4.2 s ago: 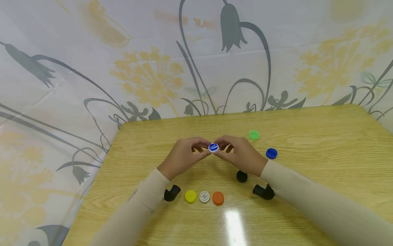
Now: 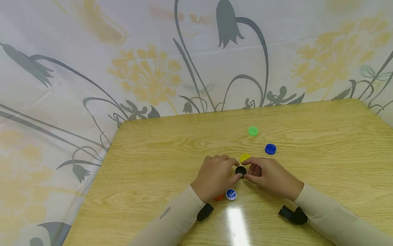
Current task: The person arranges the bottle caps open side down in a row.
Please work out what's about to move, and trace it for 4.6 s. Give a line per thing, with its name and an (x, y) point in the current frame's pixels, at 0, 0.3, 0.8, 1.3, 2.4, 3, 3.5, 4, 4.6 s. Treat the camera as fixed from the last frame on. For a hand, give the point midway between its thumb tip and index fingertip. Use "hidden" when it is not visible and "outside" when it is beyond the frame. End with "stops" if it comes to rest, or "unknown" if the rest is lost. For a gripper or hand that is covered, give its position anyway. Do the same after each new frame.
black bottle cap: (241, 172) (240, 171) (241, 173) (242, 174) (242, 168) (242, 161) (242, 158) (244, 160) (247, 159)
left hand: (241, 170) (240, 171) (238, 173) (239, 174) (241, 166) (241, 159) (243, 156) (246, 161) (248, 160)
right hand: (244, 170) (245, 170) (245, 171) (246, 173) (244, 169) (245, 163) (245, 159) stops

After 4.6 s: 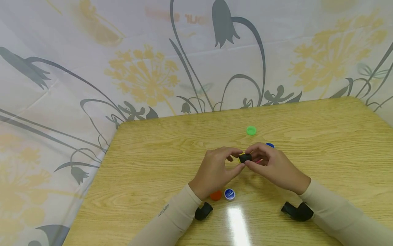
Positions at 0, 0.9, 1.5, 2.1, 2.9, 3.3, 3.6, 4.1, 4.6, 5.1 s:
black bottle cap: (245, 159) (247, 166) (245, 178) (243, 188) (243, 194) stops
left hand: (246, 159) (248, 168) (245, 179) (242, 192) (240, 195) (240, 195) (240, 176) (243, 150) (246, 135) (249, 130)
right hand: (246, 159) (249, 168) (246, 179) (246, 191) (247, 196) (247, 196) (251, 179) (260, 143) (258, 133) (257, 130)

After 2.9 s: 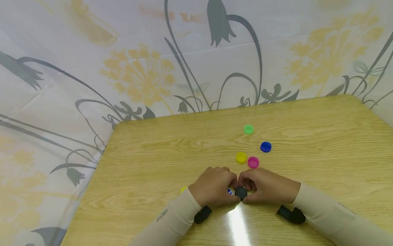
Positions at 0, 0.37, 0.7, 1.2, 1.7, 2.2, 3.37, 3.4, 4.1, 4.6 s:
green bottle cap: (249, 129) (249, 129) (249, 129) (249, 129) (249, 129) (249, 130) (249, 129) (249, 129) (250, 122) (250, 118)
left hand: (237, 194) (237, 194) (237, 175) (240, 149) (243, 135) (246, 129) (246, 132) (246, 132) (248, 123) (249, 118)
right hand: (244, 195) (244, 195) (248, 178) (257, 142) (255, 132) (254, 129) (252, 132) (252, 132) (253, 125) (253, 121)

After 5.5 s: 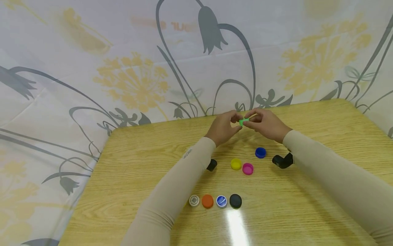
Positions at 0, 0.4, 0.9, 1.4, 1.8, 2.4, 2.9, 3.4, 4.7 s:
green bottle cap: (244, 122) (244, 120) (244, 123) (246, 130) (249, 147) (248, 171) (249, 179) (250, 191) (250, 198)
left hand: (243, 123) (244, 121) (245, 123) (246, 131) (248, 148) (250, 171) (247, 180) (249, 193) (247, 199)
right hand: (244, 121) (246, 120) (245, 123) (247, 132) (249, 149) (249, 172) (249, 181) (251, 193) (249, 199)

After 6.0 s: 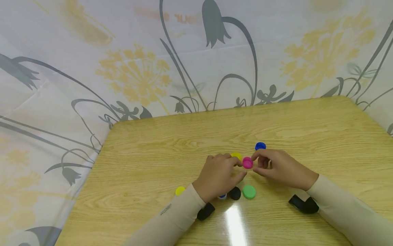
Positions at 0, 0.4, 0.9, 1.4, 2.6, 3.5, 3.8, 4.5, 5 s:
pink bottle cap: (247, 163) (247, 163) (247, 165) (247, 165) (247, 156) stops
left hand: (245, 169) (246, 167) (244, 169) (243, 166) (244, 155) (245, 154) (245, 151) (248, 156) (247, 157)
right hand: (253, 166) (251, 162) (251, 165) (248, 167) (247, 157) stops

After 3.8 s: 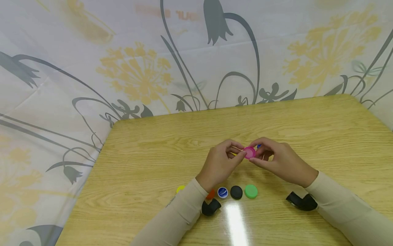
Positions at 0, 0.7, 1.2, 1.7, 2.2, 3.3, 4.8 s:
pink bottle cap: (249, 152) (250, 152) (250, 154) (250, 152) (250, 152) (262, 174) (265, 190)
left hand: (247, 150) (250, 155) (249, 156) (250, 152) (252, 153) (262, 174) (264, 191)
right hand: (250, 155) (251, 152) (251, 154) (251, 155) (252, 155) (264, 176) (266, 191)

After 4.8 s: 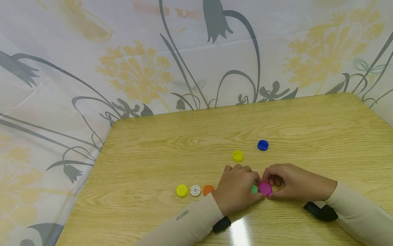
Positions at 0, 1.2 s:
left hand: (264, 190) (252, 165)
right hand: (266, 191) (263, 170)

